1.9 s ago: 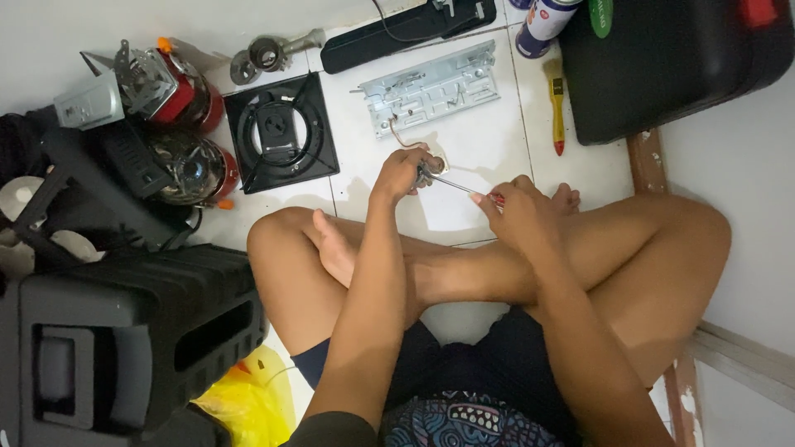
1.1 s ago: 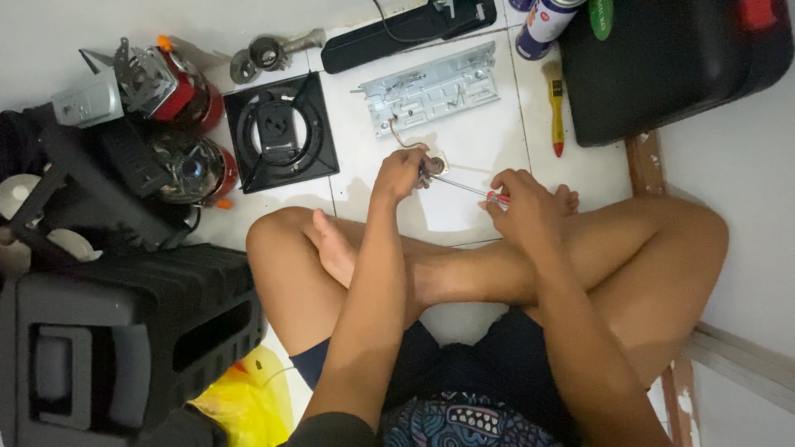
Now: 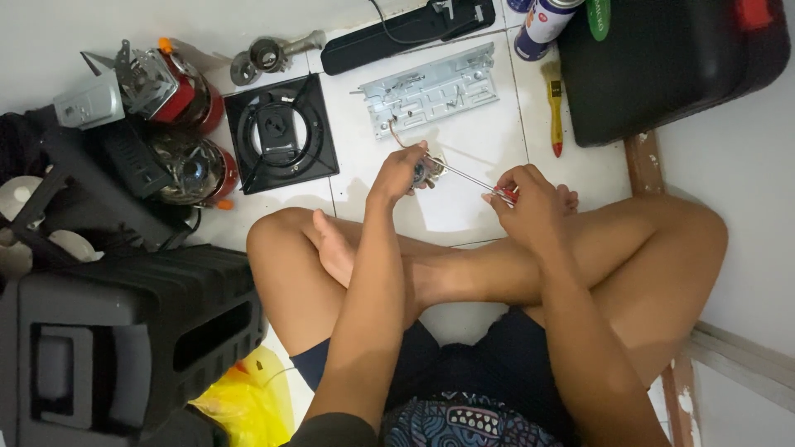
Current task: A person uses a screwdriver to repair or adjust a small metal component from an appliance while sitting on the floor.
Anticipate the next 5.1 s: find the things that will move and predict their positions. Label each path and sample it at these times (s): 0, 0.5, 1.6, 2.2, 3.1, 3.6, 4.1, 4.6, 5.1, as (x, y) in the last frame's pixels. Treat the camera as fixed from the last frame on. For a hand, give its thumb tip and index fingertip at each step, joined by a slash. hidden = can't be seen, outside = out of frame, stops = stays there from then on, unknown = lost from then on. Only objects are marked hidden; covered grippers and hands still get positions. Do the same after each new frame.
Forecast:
red-handled screwdriver: (486, 186) (473, 189) (472, 189) (472, 191) (464, 188) (463, 193) (466, 191) (469, 188) (473, 190)
left hand: (426, 144)/(431, 161) (415, 136)/(425, 150) (406, 133)/(418, 144) (411, 137)/(423, 150) (401, 136)/(416, 149) (407, 138)/(419, 152) (411, 141)/(421, 155) stops
right hand: (495, 199)/(501, 187) (481, 197)/(485, 197) (481, 198)/(486, 198) (484, 195)/(489, 204) (471, 201)/(480, 186) (461, 203)/(480, 194) (467, 201)/(484, 192) (471, 200)/(490, 190) (484, 200)/(495, 189)

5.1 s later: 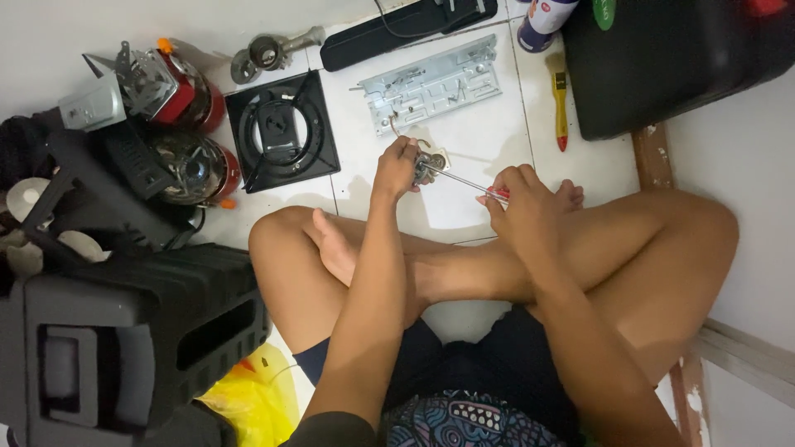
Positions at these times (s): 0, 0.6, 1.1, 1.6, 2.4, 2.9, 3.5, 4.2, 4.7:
metal gas valve with copper tube: (422, 168) (421, 169) (422, 170) (422, 170) (428, 175) (429, 167) (437, 164) (460, 173) (465, 175)
left hand: (413, 140)/(423, 154) (410, 142)/(421, 157) (412, 142)/(422, 157) (412, 143)/(422, 157) (435, 145)/(441, 161) (415, 137)/(430, 152) (430, 134)/(439, 150) (464, 158)/(454, 159) (462, 169)/(462, 161)
right hand: (486, 198)/(498, 186) (477, 203)/(496, 187) (482, 204)/(494, 191) (489, 202)/(499, 193) (496, 196)/(511, 192) (511, 178)/(518, 180) (489, 137)/(464, 149) (473, 156)/(467, 161) (476, 153)/(469, 163)

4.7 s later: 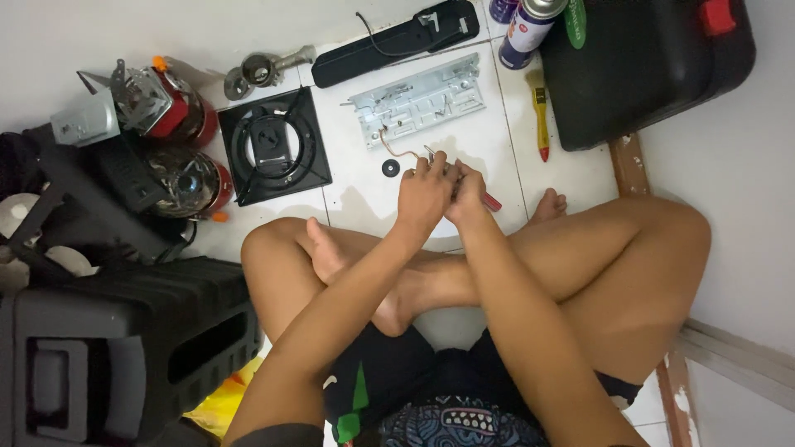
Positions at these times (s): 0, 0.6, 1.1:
metal gas valve with copper tube: (452, 184) (409, 170) (424, 164)
left hand: (449, 178)/(449, 170) (399, 148)/(415, 158) (420, 139)/(435, 145)
right hand: (462, 163)/(456, 172) (453, 190)/(447, 187) (438, 167)/(429, 159)

